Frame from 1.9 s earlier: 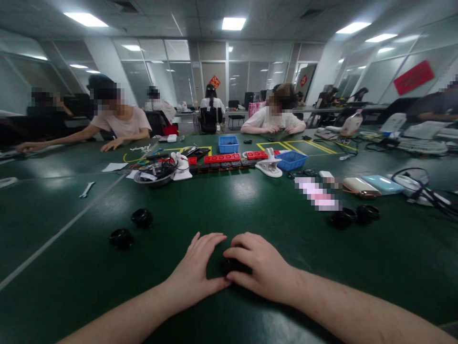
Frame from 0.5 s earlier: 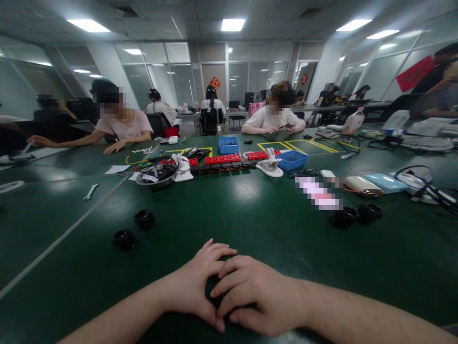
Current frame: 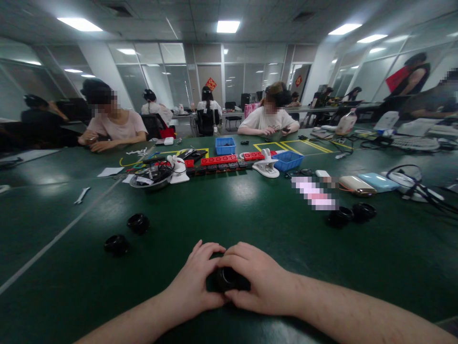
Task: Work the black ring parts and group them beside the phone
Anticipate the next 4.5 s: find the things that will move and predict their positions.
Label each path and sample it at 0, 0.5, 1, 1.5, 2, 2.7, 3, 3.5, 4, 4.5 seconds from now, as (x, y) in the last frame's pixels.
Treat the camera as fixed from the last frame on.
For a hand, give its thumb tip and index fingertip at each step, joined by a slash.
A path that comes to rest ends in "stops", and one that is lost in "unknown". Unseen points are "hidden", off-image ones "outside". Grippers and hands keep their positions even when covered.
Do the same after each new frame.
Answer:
black threaded ring body: (220, 279) (214, 253) (223, 270) (223, 281) (220, 279) (227, 276) (231, 274) (220, 275) (224, 270) (228, 266)
black ring nut: (232, 277) (239, 232) (236, 257) (232, 278) (231, 277) (233, 271) (234, 269) (228, 274) (231, 268) (233, 263)
left hand: (224, 296)/(232, 265) (218, 265)/(218, 245) (223, 290)/(230, 258) (225, 300)/(236, 259) (228, 299)/(235, 259) (221, 305)/(225, 294) (216, 288)/(227, 246) (228, 291)/(231, 265) (225, 326)/(241, 290) (232, 296)/(230, 253)
right hand: (231, 296)/(216, 270) (240, 242)/(239, 229) (240, 271)/(225, 251) (231, 300)/(213, 270) (231, 291)/(215, 279) (233, 326)/(217, 316) (224, 293)/(222, 267) (217, 292)/(220, 271) (235, 319)/(217, 333) (223, 278)/(222, 258)

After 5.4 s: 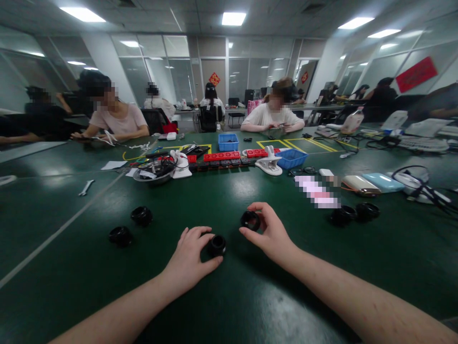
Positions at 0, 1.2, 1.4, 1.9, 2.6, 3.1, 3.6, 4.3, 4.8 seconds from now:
black threaded ring body: (218, 247) (219, 247) (219, 247) (211, 247) (217, 232) (225, 209) (241, 197) (301, 215) (324, 231)
black ring nut: (250, 221) (249, 239) stops
right hand: (241, 229)/(247, 210) (235, 245)/(237, 214) (223, 243)/(224, 218) (209, 254)/(208, 240) (213, 243)/(214, 229) (222, 212)/(223, 202) (238, 199)/(240, 193) (296, 218)/(293, 205) (318, 233)/(313, 218)

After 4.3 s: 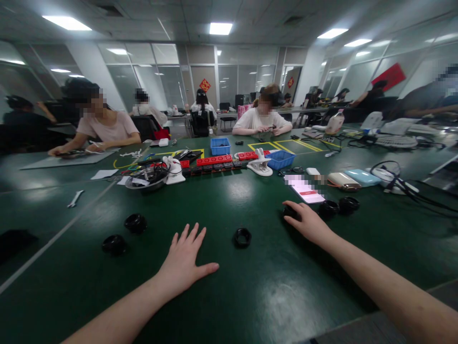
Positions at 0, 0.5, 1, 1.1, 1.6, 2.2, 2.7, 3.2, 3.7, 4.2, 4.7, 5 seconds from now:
black threaded ring body: (291, 212) (311, 225) (334, 239) (338, 242) (350, 239) (352, 231) (344, 227) stops
black ring nut: (242, 238) (242, 238) (242, 238) (242, 238) (242, 238) (242, 238) (242, 238) (242, 238) (242, 235) (244, 212) (254, 199) (267, 202)
right hand: (285, 215)/(282, 203) (306, 227)/(301, 214) (325, 241)/(325, 224) (329, 243)/(333, 226) (344, 242)/(344, 229) (342, 230)/(347, 222) (339, 226)/(348, 216) (240, 246)/(239, 214) (238, 244)/(234, 226) (239, 218)/(242, 208) (252, 201)/(254, 196) (262, 204)/(266, 200)

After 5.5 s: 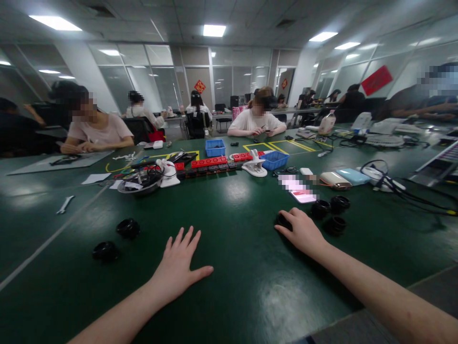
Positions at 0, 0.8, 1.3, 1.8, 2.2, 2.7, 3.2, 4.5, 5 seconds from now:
black ring nut: (283, 222) (323, 261) (362, 261) (370, 213) (369, 213) (350, 213) (338, 220) stops
right hand: (277, 225)/(279, 215) (312, 267)/(309, 249) (347, 266)/(343, 252) (356, 210)/(365, 204) (360, 210)/(382, 206) (346, 216)/(358, 218) (330, 223)/(340, 221) (276, 231)/(275, 226) (143, 210)/(147, 202)

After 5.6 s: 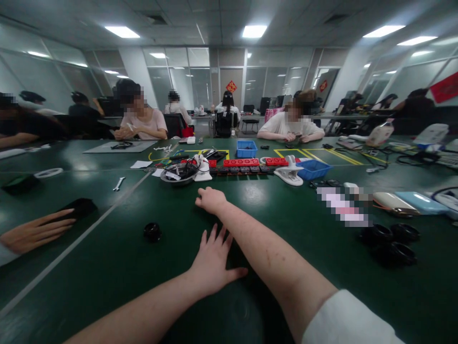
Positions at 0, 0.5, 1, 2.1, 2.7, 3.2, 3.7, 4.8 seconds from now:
black ring fitting with nut: (200, 197) (246, 199) (261, 230) (259, 261) (255, 277) (258, 258) (261, 257) (259, 262)
left hand: (246, 271)/(236, 231) (248, 268)/(234, 231) (254, 266)/(242, 235) (261, 278)/(270, 255) (260, 294)/(271, 269) (261, 271)/(271, 256) (264, 272)/(270, 256) (267, 286)/(274, 265)
right hand: (192, 202)/(194, 197) (244, 201)/(247, 197) (258, 228)/(260, 222) (261, 273)/(256, 259) (252, 292)/(251, 273) (263, 268)/(258, 255) (263, 263)/(261, 254) (281, 284)/(273, 287)

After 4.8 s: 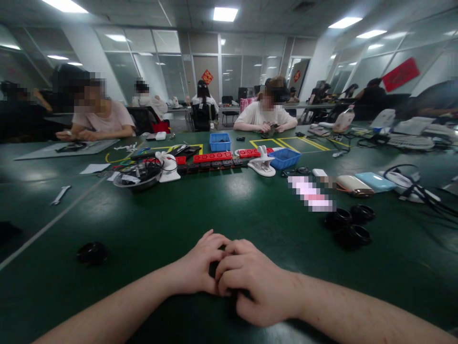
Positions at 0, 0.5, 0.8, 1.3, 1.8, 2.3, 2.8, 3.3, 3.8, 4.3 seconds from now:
black ring fitting with nut: (220, 270) (229, 273) (230, 259) (228, 274) (232, 262) (224, 270) (230, 265) (229, 262) (221, 272) (229, 263)
left hand: (229, 295)/(238, 269) (233, 292)/(242, 252) (234, 277)/(233, 254) (231, 292)/(237, 267) (234, 285)/(238, 255) (232, 286)/(237, 264) (235, 285)/(239, 252) (231, 283)/(234, 254) (230, 296)/(237, 271) (232, 286)/(237, 254)
right hand: (237, 296)/(227, 302) (233, 289)/(213, 268) (221, 276)/(224, 243) (240, 289)/(227, 292) (223, 282)/(221, 245) (239, 283)/(223, 293) (229, 277)/(217, 256) (230, 272)/(224, 258) (241, 297)/(223, 302) (225, 279)/(222, 255)

